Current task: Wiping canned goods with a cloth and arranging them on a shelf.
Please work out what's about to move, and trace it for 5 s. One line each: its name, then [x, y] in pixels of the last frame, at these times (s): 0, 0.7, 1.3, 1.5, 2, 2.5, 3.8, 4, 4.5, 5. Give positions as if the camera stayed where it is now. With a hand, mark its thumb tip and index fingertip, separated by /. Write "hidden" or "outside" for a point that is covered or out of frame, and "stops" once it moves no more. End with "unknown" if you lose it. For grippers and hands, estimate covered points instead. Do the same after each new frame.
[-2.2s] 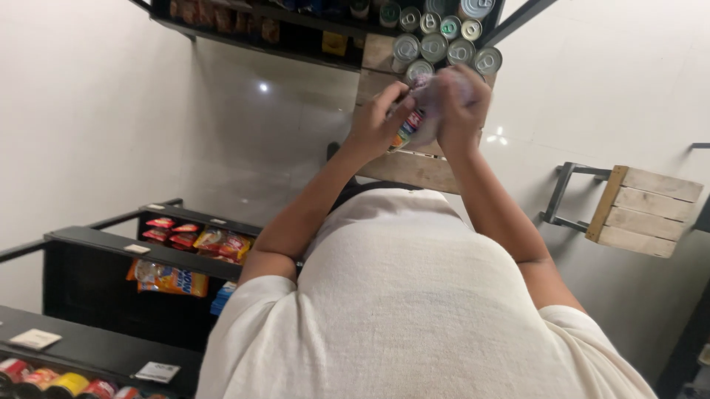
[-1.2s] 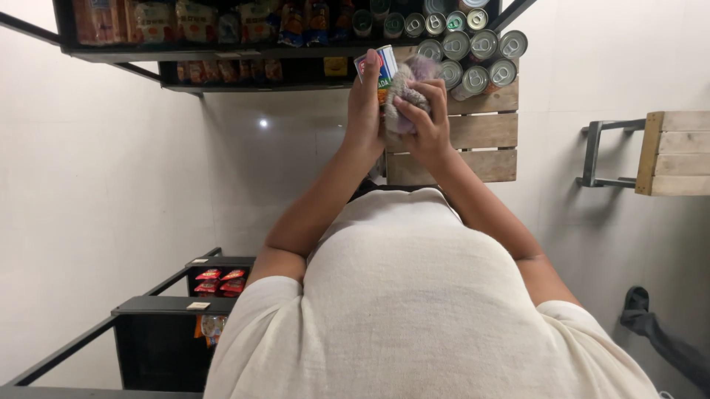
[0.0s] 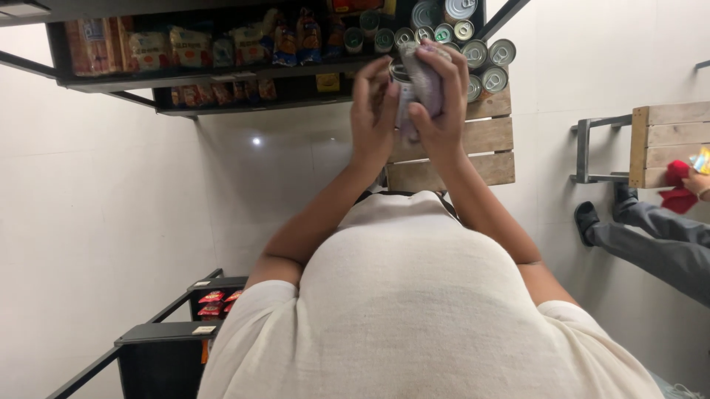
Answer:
purple and grey cloth: [422, 86] [453, 109] [430, 139] [430, 139] [430, 139] [430, 139] [416, 117] [403, 119] [409, 116] [410, 108]
555 tuna can: [396, 89] [384, 93] outside outside outside outside outside outside hidden hidden
555 tuna can: [437, 83] [437, 83] [437, 83] [437, 83] [437, 83] [437, 83] [437, 83] [437, 83] [437, 83] [356, 68]
left hand: [398, 89]/[387, 61] [385, 62]/[390, 71] outside outside outside outside [419, 125]/[412, 101] [395, 143]/[400, 133] [383, 107]/[384, 89] [375, 84]/[351, 65]
right hand: [406, 106]/[417, 52] [392, 125]/[403, 104] outside outside outside outside [425, 100]/[415, 91] [419, 121]/[415, 112] [408, 121]/[406, 95] [427, 90]/[424, 83]

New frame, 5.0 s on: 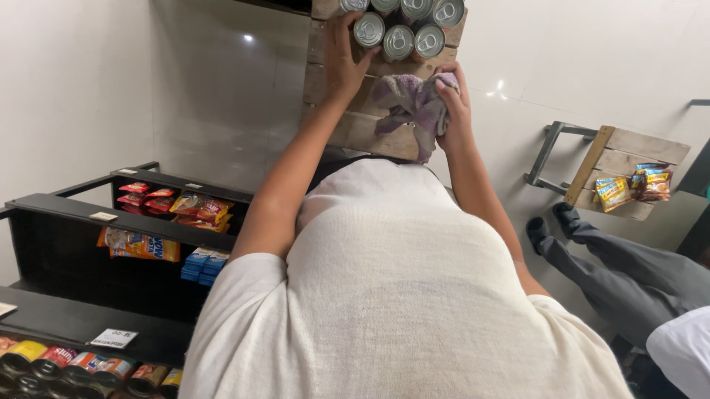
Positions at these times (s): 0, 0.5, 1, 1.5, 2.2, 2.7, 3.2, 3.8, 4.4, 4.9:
purple and grey cloth: [416, 105] [433, 93] [439, 86] [480, 129] [477, 118] [494, 86] [432, 71] [371, 57] [356, 103] [356, 103]
555 tuna can: [368, 31] [369, 107] [398, 115] [427, 142] [478, 72] [433, 82] [386, 89] [351, 12] outside outside
left hand: [380, 48]/[361, 15] [372, 101]/[381, 86] [405, 67]/[422, 71] [456, 98]/[457, 119] [492, 56]/[492, 74] [449, 71]/[449, 76] [398, 75]/[399, 74] [346, 2]/outside outside outside
right hand: [439, 86]/[438, 74] [448, 108]/[431, 56] [416, 63]/[435, 65] [452, 97]/[474, 107] [436, 119]/[447, 107] [446, 112]/[483, 33] [420, 54]/[450, 28] [360, 61]/[387, 35] outside outside

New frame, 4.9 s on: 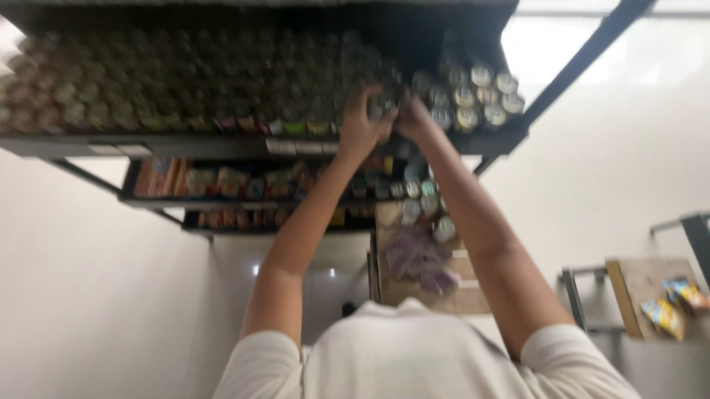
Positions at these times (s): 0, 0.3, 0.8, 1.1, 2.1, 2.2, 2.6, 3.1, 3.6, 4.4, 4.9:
purple and grey cloth: [419, 259] [419, 259] [419, 259] [419, 259] [417, 228] [415, 238] [425, 232] [424, 235] [381, 221] [373, 198] [392, 198]
555 tuna can: [380, 109] [384, 104] [393, 94] [395, 101] [396, 108] [396, 108] hidden hidden hidden hidden hidden
555 tuna can: [410, 211] [410, 211] [410, 211] [410, 211] [410, 211] [410, 211] [410, 211] [383, 184] [388, 244] [388, 225] [387, 208]
left hand: [398, 114]/[380, 87] [396, 99]/[384, 75] [399, 94]/[398, 77] [396, 102]/[395, 87] [410, 235]/[407, 218] [405, 259]/[401, 237] [396, 250]/[403, 238] [390, 205]/[375, 187] [383, 247]/[385, 244] [360, 210]/[380, 209] [383, 214]/[398, 223]
right hand: [414, 89]/[399, 84] [388, 105]/[397, 71] [386, 118]/[398, 90] [390, 116]/[408, 87] [415, 238]/[415, 228] [412, 259]/[411, 244] [415, 271]/[408, 239] [426, 244]/[415, 221] [385, 243]/[380, 222] [374, 238]/[367, 225] [393, 217]/[389, 197]

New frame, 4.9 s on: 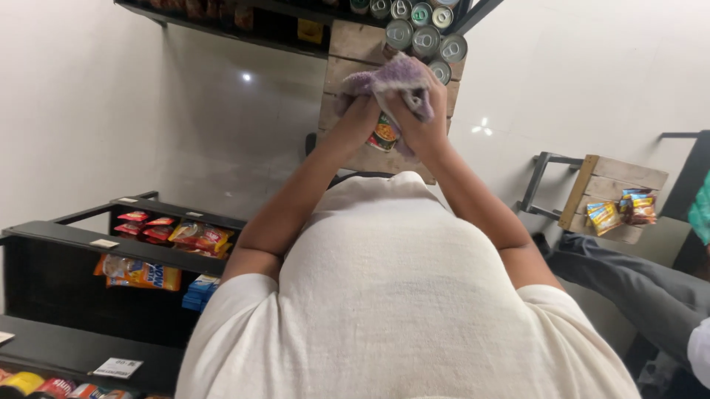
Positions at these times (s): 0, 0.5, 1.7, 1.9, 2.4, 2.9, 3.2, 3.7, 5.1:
purple and grey cloth: [397, 86] [427, 93] [331, 244] stops
555 tuna can: [384, 131] [383, 109] outside outside outside outside outside outside outside
left hand: [378, 92]/[395, 106] [392, 114]/[386, 84] outside outside outside outside outside outside outside
right hand: [390, 104]/[393, 71] [426, 68]/[420, 54] outside outside outside outside outside outside outside

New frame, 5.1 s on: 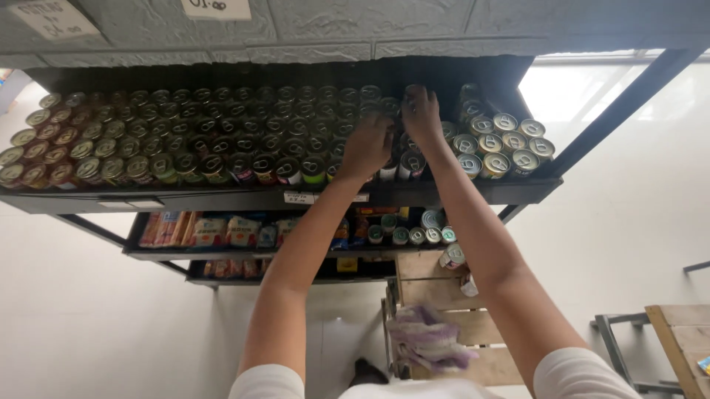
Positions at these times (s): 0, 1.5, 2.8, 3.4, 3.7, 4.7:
purple and grey cloth: [427, 339] [427, 339] [427, 325] [456, 314] [501, 346] [501, 346]
pair of green-label cans: [467, 156] [467, 156] hidden hidden hidden [470, 178]
pair of green-label cans: [493, 155] [493, 155] hidden hidden hidden [508, 171]
left hand: [391, 135]/[387, 123] [376, 119]/[375, 104] [440, 333]/[437, 307] [450, 312]/[443, 304] [424, 285]/[418, 281] [472, 204]/[465, 155]
right hand: [408, 107]/[409, 100] [383, 115]/[396, 105] [488, 291]/[474, 287] [465, 334]/[456, 296] [475, 277]/[467, 266] [468, 207]/[474, 156]

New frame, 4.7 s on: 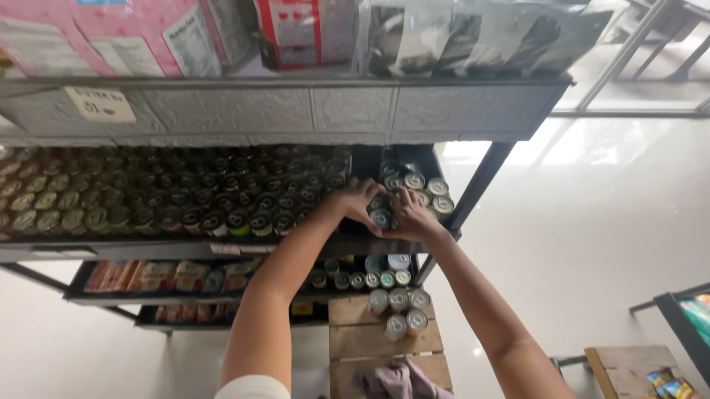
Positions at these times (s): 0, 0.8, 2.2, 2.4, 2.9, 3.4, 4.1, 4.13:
pair of green-label cans: [378, 213] [368, 202] [366, 233] [365, 279] [355, 306] [369, 307] [363, 308] [362, 308]
pair of green-label cans: [408, 208] [404, 201] [405, 234] [410, 279] [396, 317] [392, 324] [369, 325] [368, 325]
left hand: [381, 236]/[383, 193] [381, 210]/[382, 185] [384, 253]/[378, 226] [383, 294]/[372, 266] [368, 318]/[363, 292] [375, 320]/[373, 288] [359, 311]/[352, 288] [359, 310]/[349, 289]
right hand: [380, 239]/[387, 194] [389, 208]/[393, 192] [394, 250]/[397, 220] [403, 285]/[402, 256] [391, 322]/[389, 294] [388, 329]/[388, 303] [386, 340]/[370, 326] [386, 339]/[369, 326]

